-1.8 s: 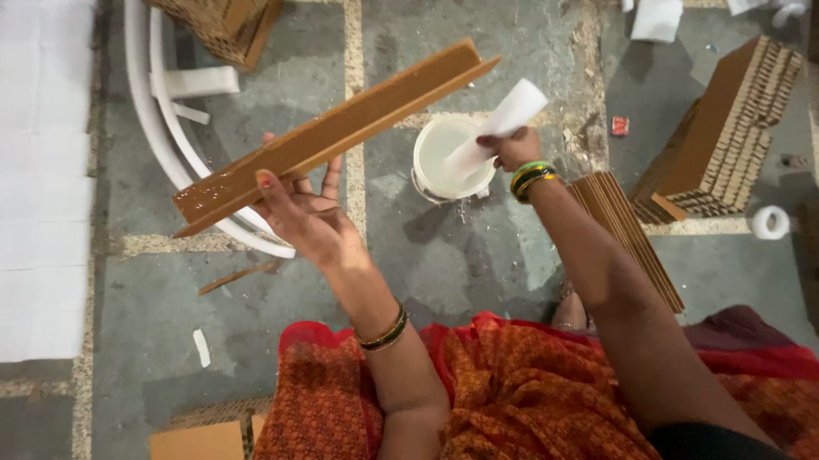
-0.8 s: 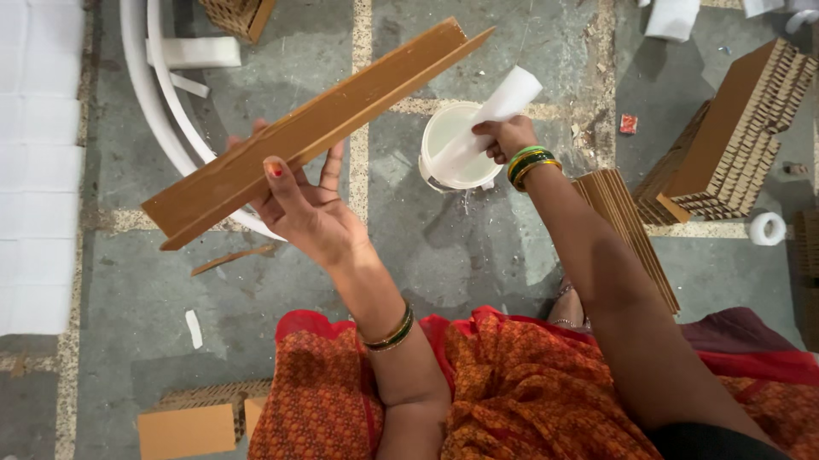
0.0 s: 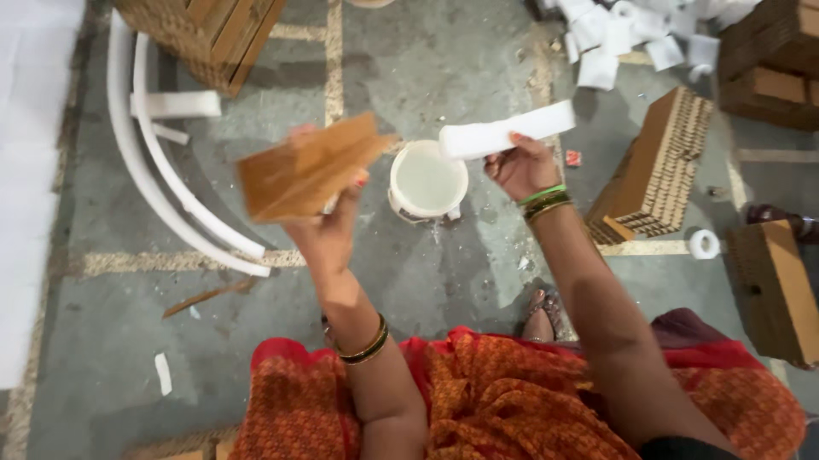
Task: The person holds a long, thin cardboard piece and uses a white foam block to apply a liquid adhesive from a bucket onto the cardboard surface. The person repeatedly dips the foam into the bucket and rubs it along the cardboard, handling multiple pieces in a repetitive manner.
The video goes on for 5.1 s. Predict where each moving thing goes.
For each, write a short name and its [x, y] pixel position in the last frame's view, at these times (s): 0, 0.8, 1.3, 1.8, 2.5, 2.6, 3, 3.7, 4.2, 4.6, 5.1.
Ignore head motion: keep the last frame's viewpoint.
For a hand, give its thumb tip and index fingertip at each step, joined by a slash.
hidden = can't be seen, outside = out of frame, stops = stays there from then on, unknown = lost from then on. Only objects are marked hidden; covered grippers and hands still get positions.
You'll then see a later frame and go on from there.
long brown cardboard angle strip: [317, 166] [509, 209] [516, 201] [516, 203] [501, 204] [499, 205] [512, 209] [502, 207] [505, 210] [514, 222] [501, 218]
long white foam block: [507, 132] [634, 313] [639, 314] [633, 351] [622, 354] [636, 360] [651, 362] [619, 357] [626, 315] [651, 287] [634, 351]
left hand: [360, 174]/[305, 142] [501, 243]/[494, 174] [487, 217]/[499, 174] [515, 231]/[512, 171] [522, 245]/[507, 171] [517, 243]/[506, 172] [517, 241]/[510, 175] [515, 236]/[510, 173] [498, 253]/[501, 188] [522, 261]/[515, 192] [502, 244]/[496, 192]
right hand: [510, 132]/[497, 131] [604, 311]/[606, 275] [603, 325]/[611, 277] [596, 357]/[605, 307] [592, 347]/[590, 323] [593, 360]/[607, 323] [603, 369]/[615, 315] [606, 346]/[589, 326] [601, 321]/[594, 286] [637, 308]/[627, 272] [601, 348]/[599, 305]

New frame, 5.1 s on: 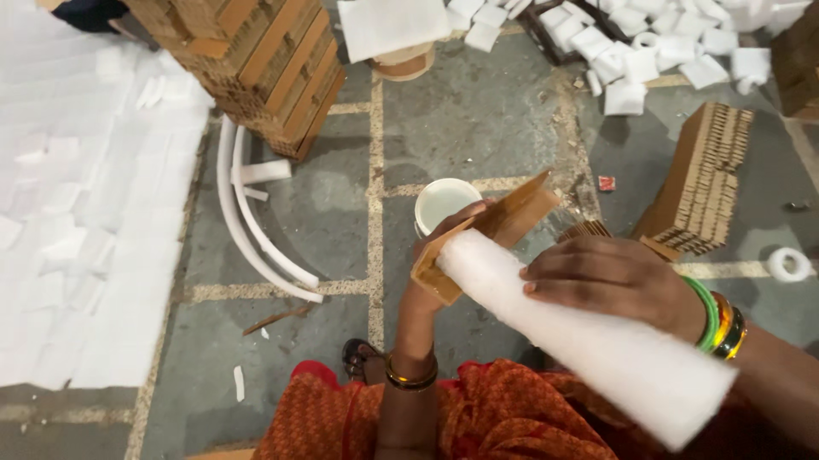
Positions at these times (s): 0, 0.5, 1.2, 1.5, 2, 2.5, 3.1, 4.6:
long brown cardboard angle strip: [486, 230] [441, 271] [381, 316] [368, 339] [349, 362] [344, 343] [392, 314] [410, 324]
long white foam block: [582, 330] [557, 279] [509, 290] [487, 298] [491, 282] [498, 245] [512, 166] [474, 195]
left hand: [490, 254]/[480, 208] [474, 294]/[449, 236] [416, 329]/[372, 282] [409, 351]/[358, 309] [383, 385]/[323, 344] [374, 358]/[319, 322] [410, 337]/[378, 286] [440, 328]/[413, 288]
right hand: [559, 332]/[540, 287] [553, 286]/[514, 256] [524, 310]/[485, 277] [501, 306]/[473, 280] [510, 292]/[481, 263] [511, 252]/[488, 226] [508, 179]/[520, 150] [463, 229]/[465, 201]

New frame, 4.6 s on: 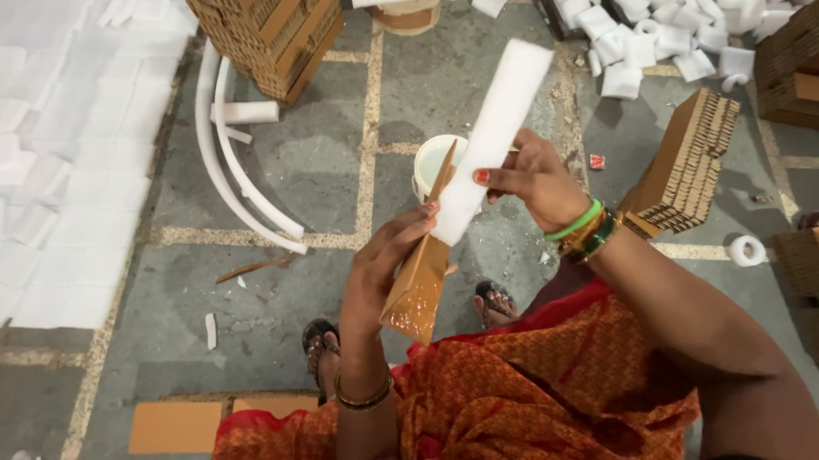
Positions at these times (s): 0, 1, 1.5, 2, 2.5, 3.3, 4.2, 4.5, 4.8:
long brown cardboard angle strip: [424, 262] [317, 311] [373, 279] [373, 273] [374, 273] [314, 257] [314, 258] [311, 238] [366, 234]
long white foam block: [493, 141] [381, 206] [437, 170] [448, 123] [449, 111] [468, 135] [465, 154] [463, 114] [471, 88]
left hand: [451, 269]/[433, 223] [367, 300]/[302, 275] [411, 282]/[365, 243] [407, 278]/[364, 238] [409, 290]/[360, 250] [345, 269]/[288, 229] [357, 259]/[291, 231] [348, 248]/[292, 210] [401, 245]/[354, 203]
right hand: [479, 175]/[482, 147] [366, 245]/[350, 227] [419, 203]/[415, 186] [436, 161]/[449, 109] [445, 145]/[464, 102] [458, 155]/[474, 123] [449, 154]/[454, 162] [456, 108]/[455, 120] [459, 107]/[468, 91]

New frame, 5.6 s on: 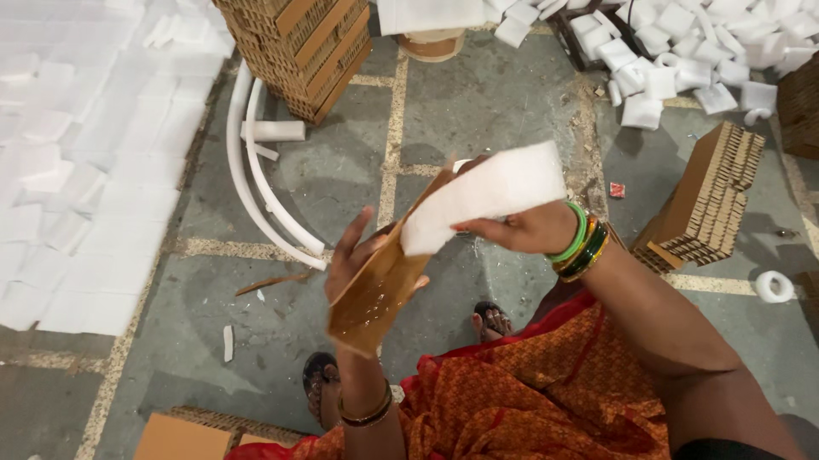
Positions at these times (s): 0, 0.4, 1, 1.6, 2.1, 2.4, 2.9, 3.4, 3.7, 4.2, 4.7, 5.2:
long brown cardboard angle strip: [392, 268] [384, 264] [387, 271] [393, 286] [405, 290] [401, 287] [392, 275] [413, 268] [414, 271] [415, 258] [414, 265] [409, 244]
long white foam block: [481, 194] [482, 126] [424, 196] [462, 129] [471, 116] [478, 108] [554, 70] [467, 147] [468, 157] [489, 190] [483, 161] [472, 224]
left hand: [431, 269]/[403, 243] [414, 276]/[380, 250] [416, 278]/[383, 245] [427, 301]/[378, 270] [434, 312]/[390, 279] [431, 314]/[386, 282] [424, 283]/[380, 241] [443, 273]/[414, 228] [443, 270]/[414, 228] [429, 262]/[410, 229] [444, 268]/[404, 238] [428, 261]/[401, 234]
right hand: [463, 229]/[457, 199] [474, 159]/[469, 142] [424, 224]/[423, 186] [454, 160]/[474, 112] [467, 146]/[487, 95] [472, 141]/[492, 93] [516, 112]/[532, 81] [460, 182]/[456, 157] [460, 193]/[454, 166] [471, 245]/[458, 228] [471, 193]/[462, 174] [446, 255]/[434, 232]

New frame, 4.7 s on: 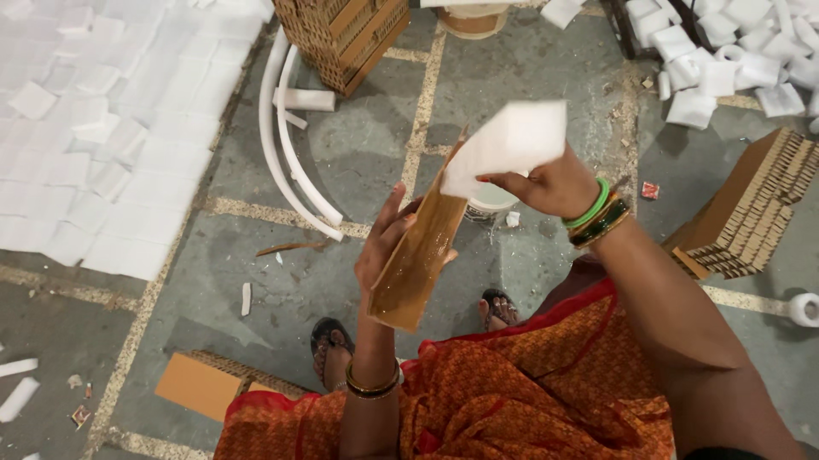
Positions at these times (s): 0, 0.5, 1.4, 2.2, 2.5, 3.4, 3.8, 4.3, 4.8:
long brown cardboard angle strip: [422, 245] [421, 224] [428, 251] [416, 217] [408, 217] [415, 213] [416, 214] [409, 219] [405, 230]
long white foam block: [504, 147] [483, 211] [485, 161] [515, 256] [506, 234] [488, 280] [488, 255] [489, 211] [513, 153]
left hand: [451, 251]/[414, 217] [438, 243]/[414, 213] [460, 258]/[417, 227] [437, 249]/[392, 206] [430, 252]/[386, 203] [413, 235]/[396, 208] [421, 238]/[394, 207] [439, 243]/[390, 211] [431, 252]/[377, 229]
right hand: [488, 179]/[481, 159] [454, 238]/[444, 215] [484, 162]/[485, 134] [482, 272]/[476, 237] [485, 233]/[485, 213] [479, 285]/[472, 259] [481, 234]/[468, 224] [482, 202]/[472, 185] [501, 154]/[500, 132]

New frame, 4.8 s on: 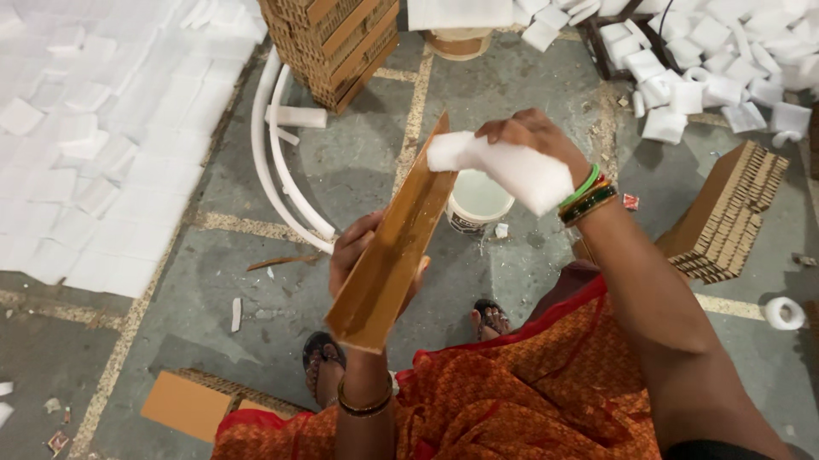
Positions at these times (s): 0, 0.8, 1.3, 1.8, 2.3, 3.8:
long brown cardboard angle strip: [401, 238] [385, 227] [376, 229] [369, 233] stops
long white foam block: [502, 165] [547, 116] [521, 174] [542, 127] [566, 95] [517, 119]
left hand: [426, 260]/[374, 237] [400, 261]/[355, 230] [401, 260]/[347, 230] [375, 275]/[333, 244] [373, 260]/[319, 230] [398, 256]/[340, 230]
right hand: [490, 166]/[489, 145] [531, 117]/[542, 97] [497, 162]/[500, 154] [521, 116]/[525, 92] [527, 122]/[539, 100] [483, 154]/[494, 126]

